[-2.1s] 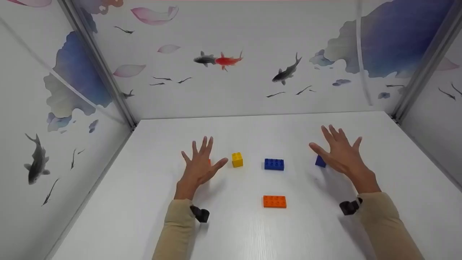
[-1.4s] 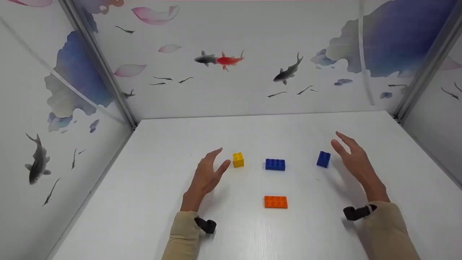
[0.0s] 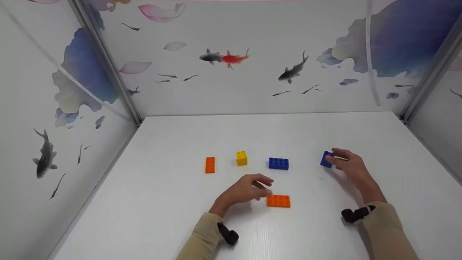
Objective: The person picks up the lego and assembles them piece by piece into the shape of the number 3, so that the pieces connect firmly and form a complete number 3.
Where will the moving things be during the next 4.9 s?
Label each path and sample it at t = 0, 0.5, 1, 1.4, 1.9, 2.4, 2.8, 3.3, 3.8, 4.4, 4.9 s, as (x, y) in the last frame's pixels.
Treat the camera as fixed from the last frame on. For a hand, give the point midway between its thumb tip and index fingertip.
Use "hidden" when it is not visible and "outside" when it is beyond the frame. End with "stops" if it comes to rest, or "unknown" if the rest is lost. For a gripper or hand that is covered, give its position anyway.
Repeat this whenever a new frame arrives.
small blue square brick: (327, 159) (327, 159) (325, 158) (317, 150) (308, 150) (297, 162) (289, 172) (284, 184) (283, 190) stops
left hand: (275, 188) (276, 196) (276, 199) (276, 200) (276, 200) (276, 199) (276, 198) stops
right hand: (331, 153) (330, 155) (328, 153) (322, 145) (312, 146) (300, 159) (293, 169) (287, 182) (286, 188) (286, 190) (286, 193)

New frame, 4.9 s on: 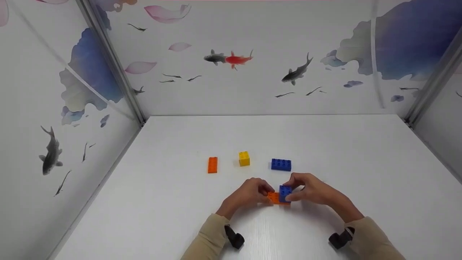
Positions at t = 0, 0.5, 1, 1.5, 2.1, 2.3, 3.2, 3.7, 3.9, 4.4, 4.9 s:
long blue brick: (281, 165) (281, 165) (281, 165) (281, 165) (281, 165) (281, 165) (283, 164) (280, 168) (279, 171) (279, 180) (279, 186)
right hand: (288, 194) (289, 193) (287, 184) (291, 154) (287, 161) (287, 163) (290, 164) (287, 169) (286, 172) (286, 181) (287, 185)

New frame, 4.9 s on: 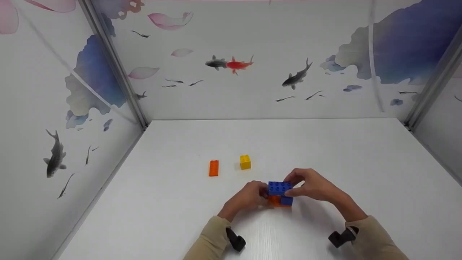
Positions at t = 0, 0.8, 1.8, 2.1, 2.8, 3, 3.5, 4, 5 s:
left hand: (275, 199) (274, 200) (275, 200) (275, 200) (274, 197) (273, 189) (259, 166) (248, 156) (252, 159)

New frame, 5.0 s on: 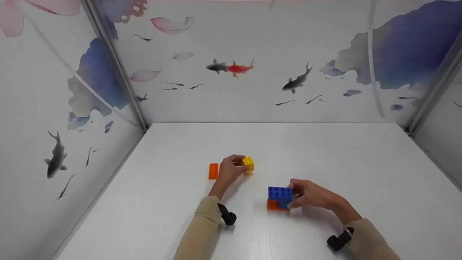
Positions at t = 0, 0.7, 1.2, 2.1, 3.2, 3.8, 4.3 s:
yellow square brick: (248, 164) (261, 166) (271, 174) (283, 184) (287, 187) stops
left hand: (251, 162) (265, 164) (274, 170) (285, 180) (288, 185) stops

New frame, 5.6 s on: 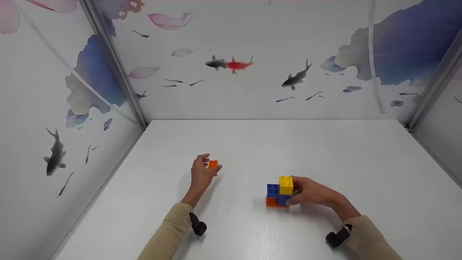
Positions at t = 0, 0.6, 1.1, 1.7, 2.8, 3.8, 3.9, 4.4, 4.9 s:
flat orange plate: (213, 167) (213, 167) (213, 167) (220, 158) (266, 158) (279, 175) (279, 176) (281, 179) (281, 179)
left hand: (219, 161) (218, 167) (215, 169) (220, 157) (261, 157) (279, 175) (280, 176) (281, 178) (281, 179)

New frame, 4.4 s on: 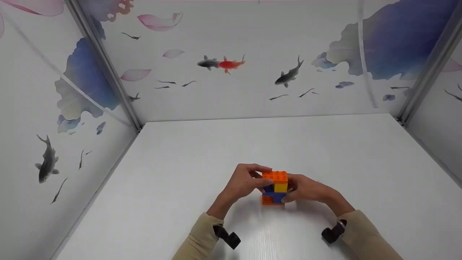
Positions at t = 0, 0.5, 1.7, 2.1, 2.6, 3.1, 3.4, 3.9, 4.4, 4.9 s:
small blue square brick: (278, 199) (278, 199) (278, 199) (278, 199) (278, 199) (278, 199) (278, 199) (276, 194) (277, 186) (275, 174)
long blue brick: (272, 191) (272, 191) (272, 191) (272, 191) (272, 191) (272, 191) (271, 190) (270, 182) (272, 174) (270, 164)
yellow square brick: (281, 187) (281, 187) (281, 187) (281, 187) (281, 187) (281, 187) (278, 186) (277, 173) (276, 164) (274, 154)
flat orange plate: (271, 201) (271, 201) (271, 201) (271, 201) (271, 201) (271, 201) (271, 202) (270, 200) (272, 193) (270, 181)
flat orange plate: (275, 177) (275, 177) (275, 178) (275, 178) (274, 178) (272, 178) (273, 175) (272, 163) (271, 155) (270, 146)
left hand: (276, 176) (276, 177) (276, 175) (277, 176) (276, 176) (267, 180) (267, 189) (266, 190) (269, 181) (269, 172)
right hand: (281, 191) (280, 191) (280, 190) (280, 191) (280, 190) (282, 180) (282, 176) (282, 168) (283, 161) (281, 152)

